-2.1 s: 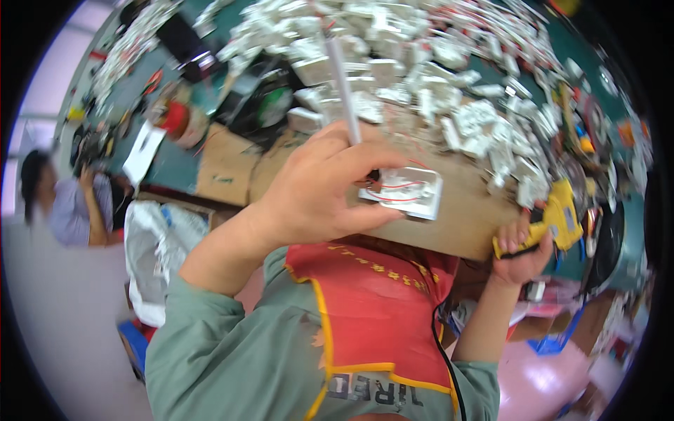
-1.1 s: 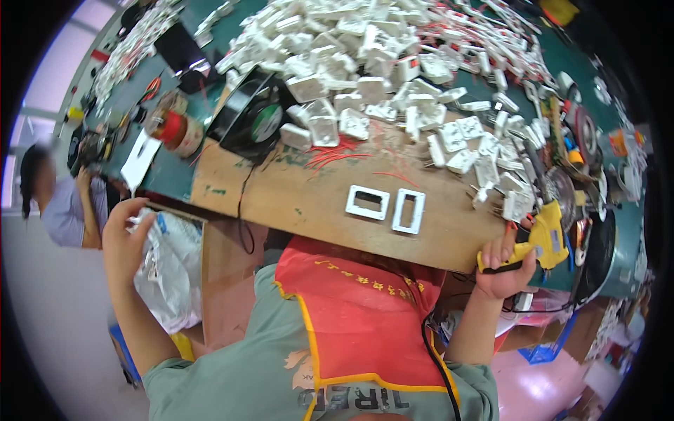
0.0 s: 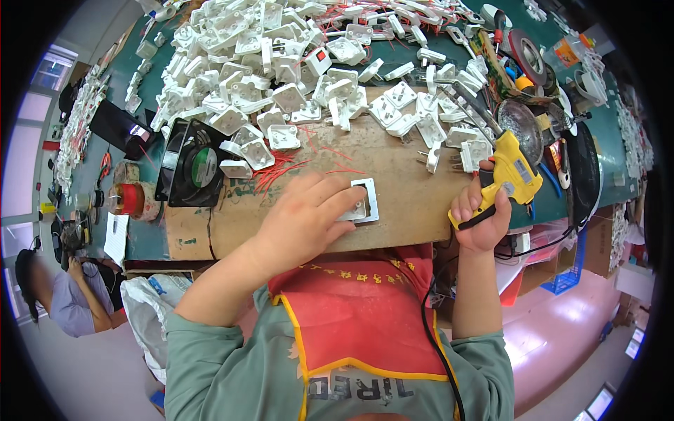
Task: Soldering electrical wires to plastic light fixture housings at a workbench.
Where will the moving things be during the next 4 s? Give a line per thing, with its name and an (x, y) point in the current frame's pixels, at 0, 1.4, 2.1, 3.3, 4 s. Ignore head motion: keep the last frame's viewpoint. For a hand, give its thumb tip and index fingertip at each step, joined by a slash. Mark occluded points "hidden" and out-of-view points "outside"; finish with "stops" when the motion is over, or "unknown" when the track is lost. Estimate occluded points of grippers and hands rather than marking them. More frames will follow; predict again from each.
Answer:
yellow soldering gun: (513, 174) (507, 194) (503, 204) (506, 199) (515, 187)
left hand: (347, 229)/(359, 197) outside outside/(415, 7) outside unknown
right hand: (506, 190)/(481, 161) (500, 210)/(481, 180) (491, 219)/(476, 189) (493, 215)/(479, 185) (506, 202)/(490, 173)

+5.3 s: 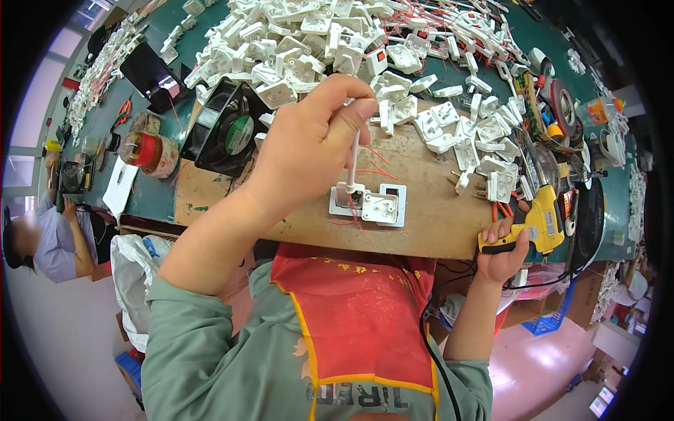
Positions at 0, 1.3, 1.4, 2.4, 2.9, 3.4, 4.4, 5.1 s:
yellow soldering gun: (541, 221) (528, 224) (529, 224) (544, 222) (514, 260) (475, 280) (480, 272) (482, 270)
left hand: (367, 107)/(367, 100) (373, 125)/(370, 133) (371, 128)/(368, 137) (338, 233)/(356, 227) (368, 215)/(379, 207) stops
right hand: (528, 231)/(521, 202) (514, 231)/(513, 208) (514, 231)/(512, 208) (528, 232)/(520, 203) (489, 289)/(486, 235) (459, 312)/(450, 275) (468, 303)/(452, 278) (469, 302)/(453, 280)

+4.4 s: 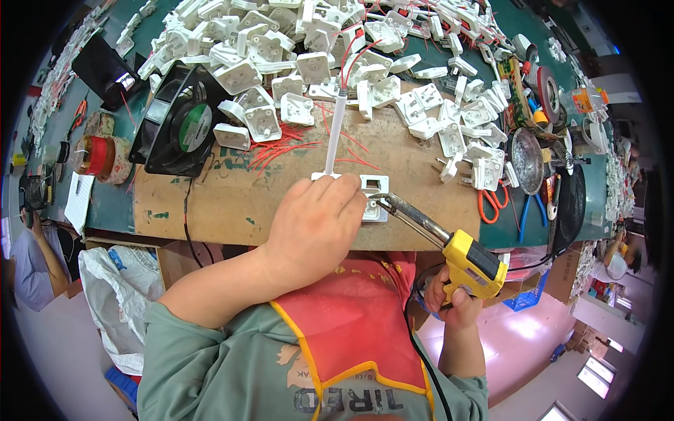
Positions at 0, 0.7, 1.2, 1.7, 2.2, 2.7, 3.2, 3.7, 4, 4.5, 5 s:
yellow soldering gun: (470, 262) (472, 260) (500, 262) (549, 226) (512, 209) (515, 204) (514, 207) (487, 245) (457, 273) (446, 269) (446, 268)
left hand: (352, 208)/(357, 201) (352, 209)/(357, 202) (353, 209)/(358, 202) (350, 206)/(355, 200) (350, 210)/(354, 206) (338, 215)/(339, 199) (297, 216)/(293, 207) (315, 199)/(320, 186) (314, 209)/(327, 196) stops
right hand: (459, 296)/(439, 269) (461, 295)/(441, 271) (490, 297)/(467, 255) (534, 236)/(534, 221) (500, 231)/(483, 200) (503, 224)/(483, 190) (502, 227)/(482, 191) (469, 280)/(453, 226) (435, 312)/(422, 256) (427, 309)/(413, 270) (430, 306)/(413, 273)

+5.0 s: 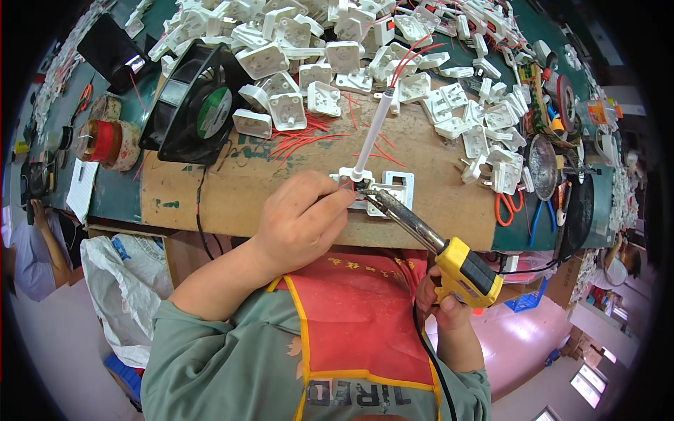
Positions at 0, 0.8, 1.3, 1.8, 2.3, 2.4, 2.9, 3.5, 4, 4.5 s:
yellow soldering gun: (462, 269) (473, 254) (505, 265) (499, 263) (500, 260) (500, 264) (469, 245) (468, 246) (482, 271) (459, 280)
left hand: (339, 206)/(350, 195) (324, 197)/(337, 189) (339, 206)/(353, 197) (346, 214)/(360, 203) (338, 210)/(347, 195) (321, 176)/(321, 164) (289, 143)/(287, 139) (281, 145)/(286, 134) (330, 201)/(338, 191) (344, 207)/(349, 201)
right hand: (446, 307)/(429, 273) (449, 283)/(449, 250) (484, 298)/(470, 250) (479, 299)/(464, 249) (481, 292)/(465, 248) (477, 294)/(464, 251) (448, 273)/(448, 245) (445, 276)/(446, 246) (461, 306)/(445, 254) (434, 315)/(428, 271)

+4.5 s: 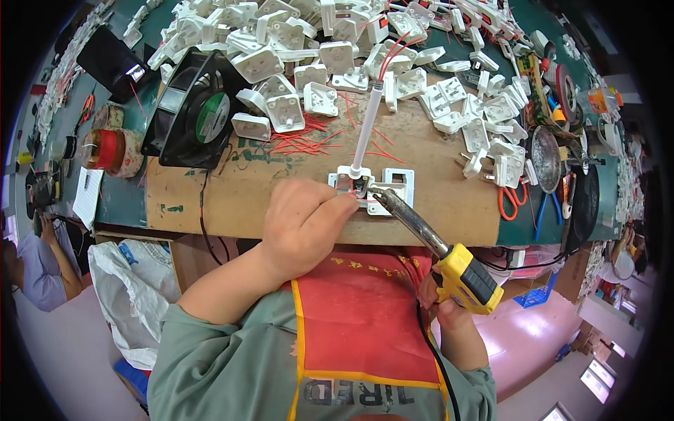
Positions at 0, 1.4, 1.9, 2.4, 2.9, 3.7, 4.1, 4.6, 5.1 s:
yellow soldering gun: (464, 276) (473, 275) (489, 273) (498, 272) (483, 289) (473, 291) (473, 289) (473, 290) (509, 288)
short red wire: (357, 199) (356, 198) (353, 198) (345, 207) (384, 201) stops
left hand: (346, 206)/(349, 200) (344, 210)/(350, 203) (344, 210)/(349, 202) (330, 226)/(330, 216) (372, 209)/(374, 200) (375, 207)/(368, 206) stops
right hand: (440, 312)/(433, 268) (453, 311)/(440, 269) (471, 315)/(454, 261) (479, 305)/(464, 260) (461, 321)/(455, 273) (448, 316)/(445, 290) (449, 318)/(448, 292) (450, 317)/(448, 293) (487, 315)/(482, 263)

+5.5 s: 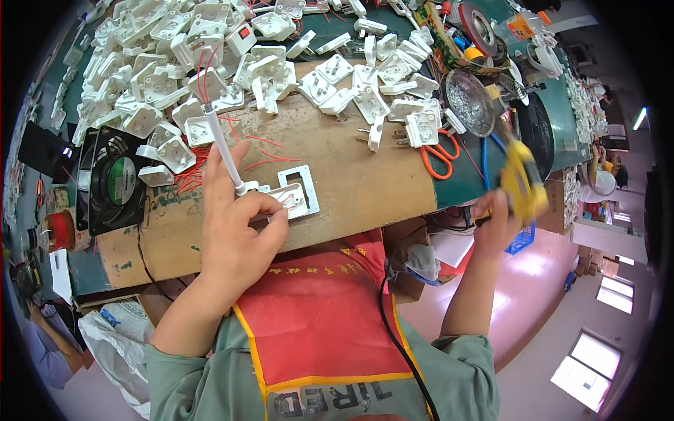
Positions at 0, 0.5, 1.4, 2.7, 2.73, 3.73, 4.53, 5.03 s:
yellow soldering gun: (521, 181) (441, 263) (425, 264) (465, 151) (465, 150) (462, 153) (471, 165) (521, 166)
right hand: (499, 195)/(503, 176) (420, 294)/(414, 278) (402, 296)/(405, 287) (458, 178)/(426, 144) (458, 177)/(427, 143) (458, 179)/(427, 143) (467, 186)/(437, 155) (521, 179)/(496, 160)

